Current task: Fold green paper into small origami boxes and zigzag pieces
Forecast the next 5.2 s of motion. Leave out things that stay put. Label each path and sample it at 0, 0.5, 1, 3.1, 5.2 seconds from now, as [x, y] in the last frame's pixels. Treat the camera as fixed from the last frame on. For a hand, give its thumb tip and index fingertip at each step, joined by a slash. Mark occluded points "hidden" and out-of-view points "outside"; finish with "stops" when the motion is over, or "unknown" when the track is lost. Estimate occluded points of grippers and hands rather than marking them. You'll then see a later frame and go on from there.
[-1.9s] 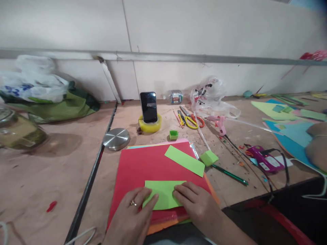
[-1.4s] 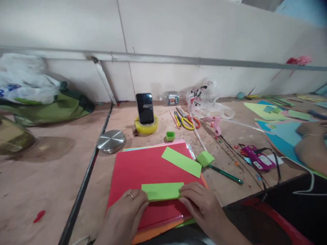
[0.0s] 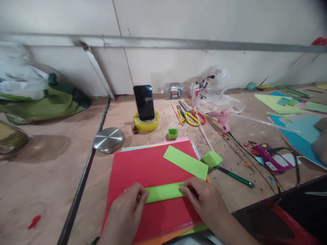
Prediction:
creased green paper strip: [164, 192] [164, 193] [165, 193] [164, 192] [164, 184]
flat green paper strip: [186, 162] [186, 162] [186, 162] [186, 162] [187, 150]
right hand: [184, 184]/[186, 192] [184, 185]/[188, 194] [183, 184]/[188, 193] [199, 199]/[189, 197] [202, 172]/[187, 166]

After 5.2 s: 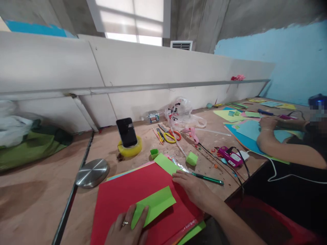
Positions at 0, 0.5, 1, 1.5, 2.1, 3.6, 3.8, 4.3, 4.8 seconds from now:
creased green paper strip: [153, 206] [154, 207] [153, 212] [153, 211] [154, 212] [154, 212] [155, 213] stops
left hand: [136, 224]/[144, 208] [129, 228]/[145, 212] [130, 231]/[144, 223] [135, 229]/[139, 233] [134, 226]/[134, 239] [135, 220]/[134, 239] [134, 221]/[134, 239] [133, 223]/[135, 233] outside/[154, 226]
right hand: [183, 183]/[171, 181] [177, 194]/[169, 188] [170, 215]/[164, 213] [174, 210]/[169, 214] [175, 205]/[177, 213] [177, 209]/[178, 217] [177, 208]/[177, 216] [177, 209]/[177, 216] [169, 221]/[165, 221]

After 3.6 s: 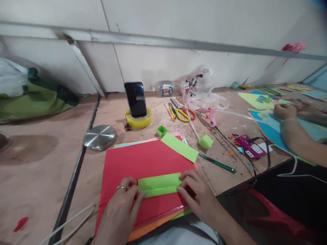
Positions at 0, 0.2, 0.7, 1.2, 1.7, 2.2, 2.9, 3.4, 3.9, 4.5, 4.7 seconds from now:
creased green paper strip: [160, 184] [160, 185] [160, 185] [160, 186] [160, 186] [157, 187] [157, 135] [165, 130] [177, 130] [179, 126] [197, 133]
flat green paper strip: [180, 147] [180, 147] [180, 147] [180, 147] [180, 147] [180, 147] [181, 145] [187, 140] [188, 134] [234, 111] hidden
left hand: [141, 188]/[139, 201] [140, 189]/[138, 201] [138, 189]/[140, 195] [136, 206]/[157, 194] [131, 200]/[140, 194] [145, 187]/[145, 177] [157, 148]/[152, 144] [169, 141]/[164, 140] [185, 141]/[181, 140] [182, 138]/[188, 137] [199, 144]/[205, 146]
right hand: [183, 186]/[183, 193] [183, 185]/[182, 192] [183, 185]/[183, 192] [175, 195]/[170, 194] [184, 189]/[176, 186] [177, 191]/[177, 199] [185, 152]/[185, 145] [189, 146]/[186, 139] [188, 137]/[188, 124] [230, 113]/[238, 108] unknown

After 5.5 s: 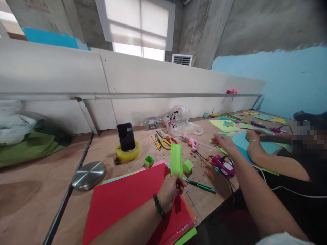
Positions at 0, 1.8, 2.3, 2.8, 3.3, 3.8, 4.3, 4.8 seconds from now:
creased green paper strip: [176, 160] [213, 144] [190, 158] [143, 188] [133, 216] [144, 221] [136, 219] [136, 214]
flat green paper strip: hidden hidden hidden [163, 189] [161, 169] [167, 163] [157, 180] [157, 180]
left hand: [182, 171]/[185, 175] [197, 197]/[193, 198] [197, 198]/[194, 200] outside/[182, 233] [132, 191]/[133, 183] [135, 224]/[136, 230] [126, 244]/[135, 233] [120, 223]/[124, 227]
right hand: [208, 140]/[208, 142] [217, 144]/[221, 146] unknown

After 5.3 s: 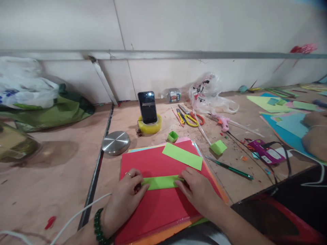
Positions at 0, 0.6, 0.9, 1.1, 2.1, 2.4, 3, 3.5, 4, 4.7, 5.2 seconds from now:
creased green paper strip: [161, 182] [161, 182] [161, 183] [162, 182] [166, 191] [163, 193] [162, 188] [162, 188] [165, 186] stops
left hand: [146, 182]/[143, 191] [142, 183]/[156, 176] [139, 194]/[151, 192] [145, 187]/[147, 179] [144, 195]/[162, 192] [142, 192]/[160, 186] [143, 192]/[152, 191] [144, 195]/[153, 194] [153, 197]/[155, 196] [148, 186]/[147, 196] [147, 184]/[145, 196]
right hand: [179, 179]/[181, 185] [180, 179]/[171, 170] [180, 190]/[174, 189] [190, 187]/[179, 190] [179, 186]/[176, 188] [178, 187]/[178, 190] [179, 188]/[172, 187] [175, 194]/[173, 192] [178, 193]/[175, 196] [181, 184]/[183, 192] [180, 183]/[183, 191]

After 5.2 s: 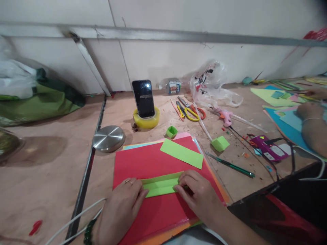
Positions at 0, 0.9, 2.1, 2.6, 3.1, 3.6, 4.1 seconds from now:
creased green paper strip: [161, 184] [162, 185] [163, 184] [166, 189] [166, 198] [164, 189] [160, 188]
left hand: [143, 185]/[141, 197] [142, 189]/[141, 198] [131, 207]/[153, 197] [139, 217]/[146, 198] [161, 196]/[162, 170] [153, 189]/[166, 176] [152, 200]/[155, 197]
right hand: [179, 182]/[181, 191] [179, 183]/[182, 190] [187, 197]/[183, 196] [179, 181]/[173, 169] [175, 225]/[165, 218] [174, 197]/[172, 200] [174, 190]/[169, 193]

